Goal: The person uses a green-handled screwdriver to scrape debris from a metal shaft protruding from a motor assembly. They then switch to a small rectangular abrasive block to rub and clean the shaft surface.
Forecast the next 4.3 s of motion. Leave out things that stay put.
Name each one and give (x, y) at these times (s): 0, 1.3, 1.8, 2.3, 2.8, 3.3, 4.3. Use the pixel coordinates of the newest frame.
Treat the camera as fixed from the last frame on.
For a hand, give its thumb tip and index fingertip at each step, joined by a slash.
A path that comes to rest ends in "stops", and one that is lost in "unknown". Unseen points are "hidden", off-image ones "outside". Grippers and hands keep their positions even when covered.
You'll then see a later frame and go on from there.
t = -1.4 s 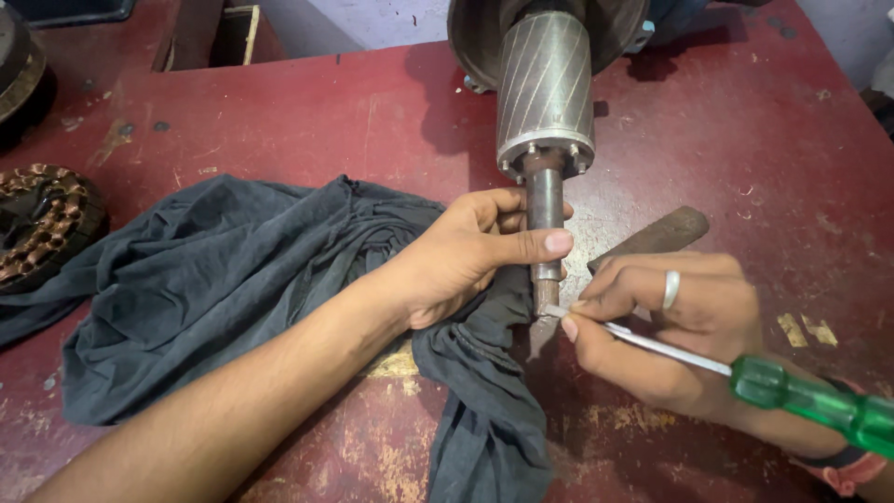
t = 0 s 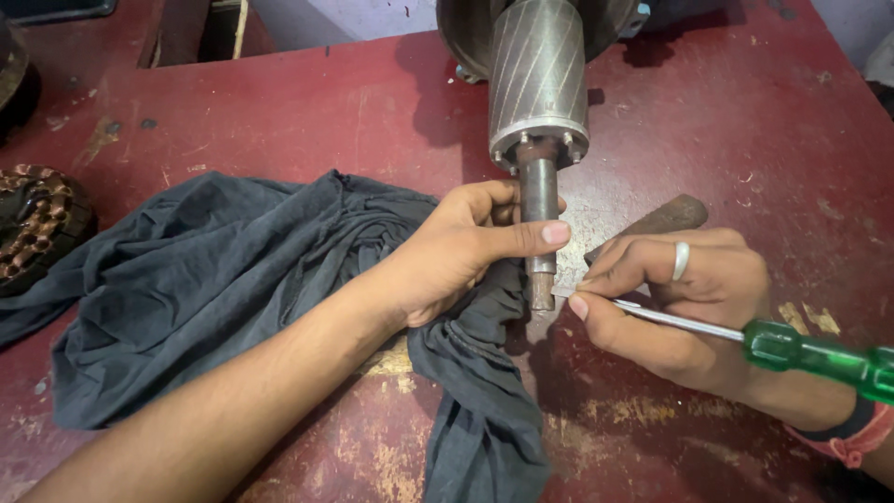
green-handled screwdriver: (761, 342) (728, 408) (741, 395) (755, 361) (750, 368) (756, 359) (746, 356)
left hand: (557, 232)/(563, 209) (542, 220)/(569, 198) (544, 230)/(567, 196) stops

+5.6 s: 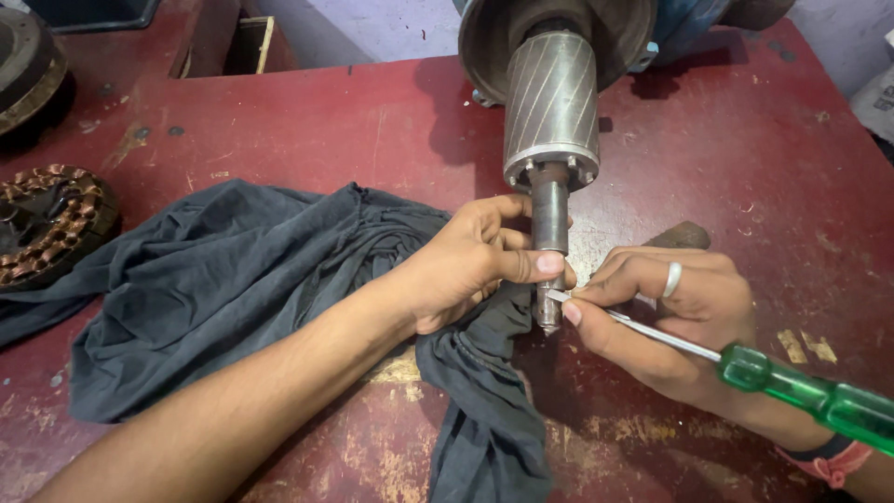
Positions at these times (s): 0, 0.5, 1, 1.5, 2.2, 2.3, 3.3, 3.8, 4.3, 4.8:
left hand: (558, 261)/(564, 220) (545, 255)/(567, 221) (551, 241)/(574, 222) (559, 245)/(555, 226) (560, 241)/(566, 226) (560, 241)/(566, 226) (557, 249)/(567, 226) (549, 234)/(573, 221) (565, 249)/(554, 227) (556, 238)/(564, 226)

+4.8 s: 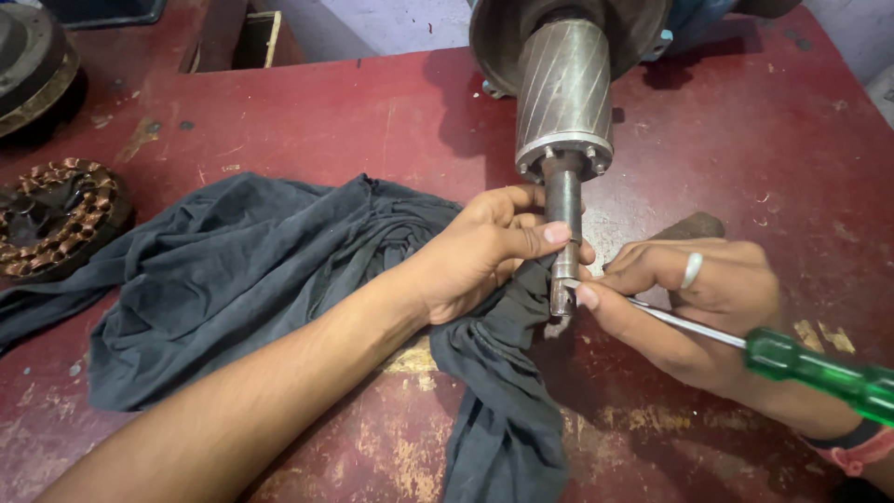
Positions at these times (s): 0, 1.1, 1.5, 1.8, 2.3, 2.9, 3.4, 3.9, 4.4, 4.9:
green-handled screwdriver: (761, 351) (774, 342) (769, 344) (768, 344) (771, 339) (771, 341) (770, 326) (774, 332) (774, 334) (893, 302)
left hand: (566, 225)/(574, 215) (566, 226)/(574, 214) (563, 225)/(574, 213) (564, 224)/(576, 214) (565, 223)/(576, 211) (565, 222)/(577, 211) (576, 232)/(580, 217) (577, 235)/(582, 218) (576, 232)/(581, 215) (528, 250)/(597, 198)
right hand: (585, 291)/(597, 291) (592, 284)/(606, 290) (591, 289)/(602, 291) (589, 287)/(604, 290) (588, 287)/(597, 289) (598, 293)/(605, 290) (595, 289)/(603, 294) (597, 284)/(614, 296) (589, 289)/(598, 294) (711, 181)/(722, 196)

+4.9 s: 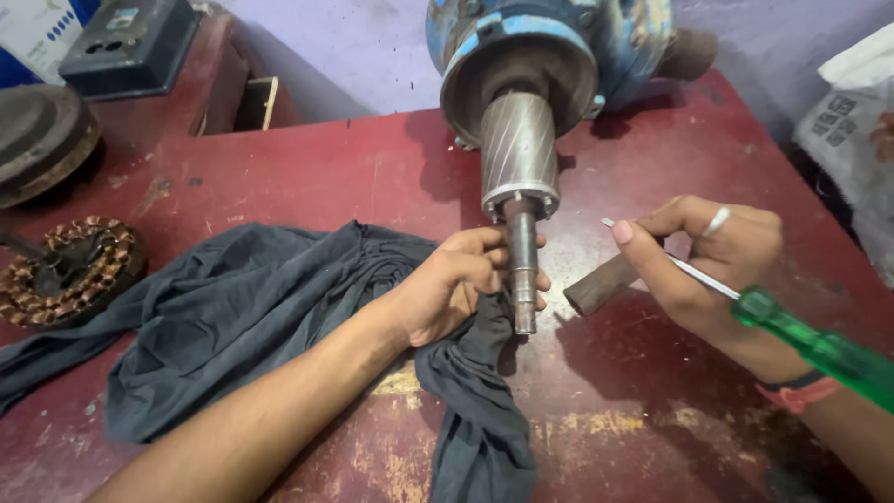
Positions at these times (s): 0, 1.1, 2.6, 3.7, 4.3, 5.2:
green-handled screwdriver: (757, 309) (734, 355) (693, 196) (645, 211) stops
dark folded abrasive strip: (603, 284) (603, 284) (603, 284) (603, 297) (552, 334) (501, 324)
left hand: (486, 283)/(542, 237) (517, 306)/(543, 265) (477, 255)/(476, 251) (492, 282)/(498, 270) (497, 346)/(507, 312) (489, 312)/(503, 318)
right hand: (623, 221)/(634, 232) (592, 280)/(606, 281) (718, 202)/(698, 194) (628, 307)/(603, 266) (562, 344)/(552, 314) (536, 332)/(544, 338)

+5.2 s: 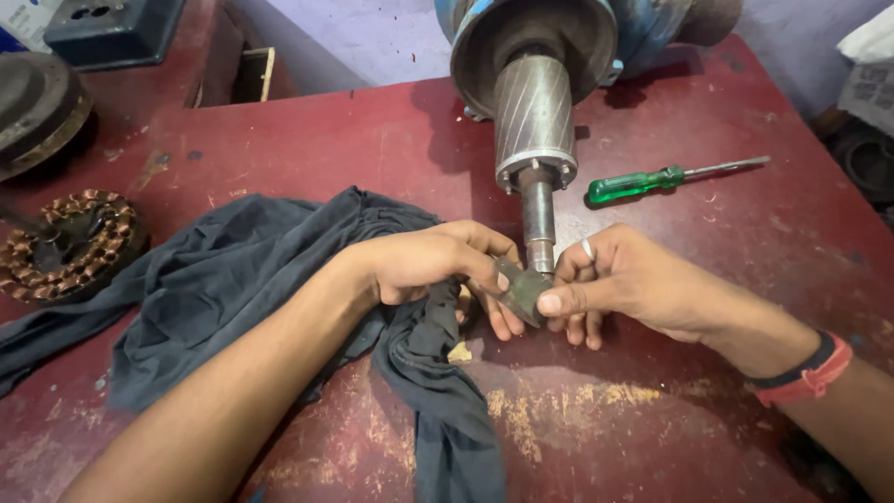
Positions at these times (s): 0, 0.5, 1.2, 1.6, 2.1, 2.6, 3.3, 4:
dark folded abrasive strip: (524, 292) (527, 296) (523, 301) (551, 299) (534, 303) (534, 300) (525, 302) (515, 296)
left hand: (505, 283)/(519, 290) (541, 295)/(542, 315) (546, 280)/(535, 302) (559, 273)/(571, 293) (539, 295)/(551, 299) (558, 281)/(555, 302) (526, 282)/(538, 283) (537, 232)/(552, 299)
right hand: (553, 305)/(561, 311) (568, 273)/(574, 237) (572, 262)/(580, 262) (568, 247)/(570, 249) (568, 249)/(568, 254) (566, 249)/(569, 255) (546, 288)/(560, 324) (538, 273)/(534, 310)

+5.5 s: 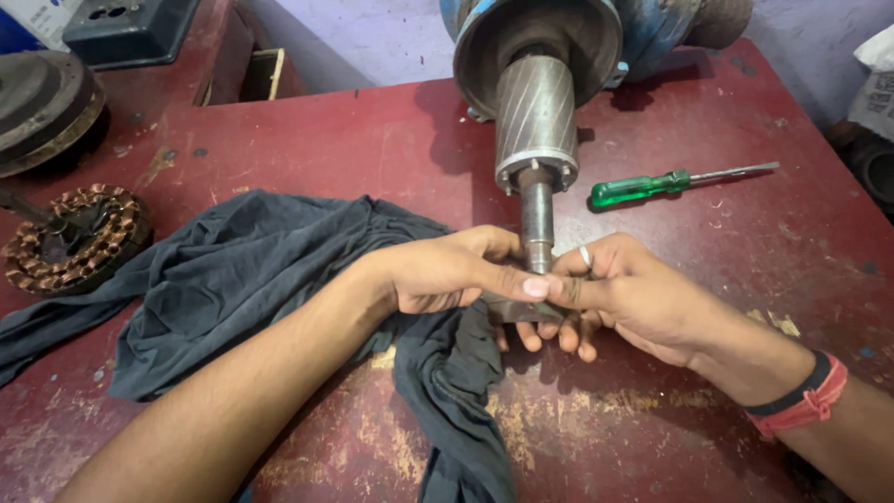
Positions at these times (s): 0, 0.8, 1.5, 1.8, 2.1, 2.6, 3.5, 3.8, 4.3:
dark folded abrasive strip: (520, 306) (520, 304) (521, 304) (524, 303) (537, 306) (526, 302) (497, 300) (499, 292) (502, 300)
left hand: (538, 285)/(552, 283) (542, 282)/(553, 297) (565, 283)/(557, 300) (558, 287)/(557, 305) (554, 285)/(542, 301) (551, 279)/(537, 293) (536, 218)/(551, 264) (529, 212)/(575, 238) (545, 232)/(530, 254)
right hand: (542, 285)/(540, 312) (543, 285)/(563, 297) (570, 232)/(577, 264) (568, 231)/(573, 262) (567, 232)/(572, 265) (568, 242)/(569, 276) (524, 291)/(534, 320) (545, 274)/(519, 292) (533, 284)/(517, 309)

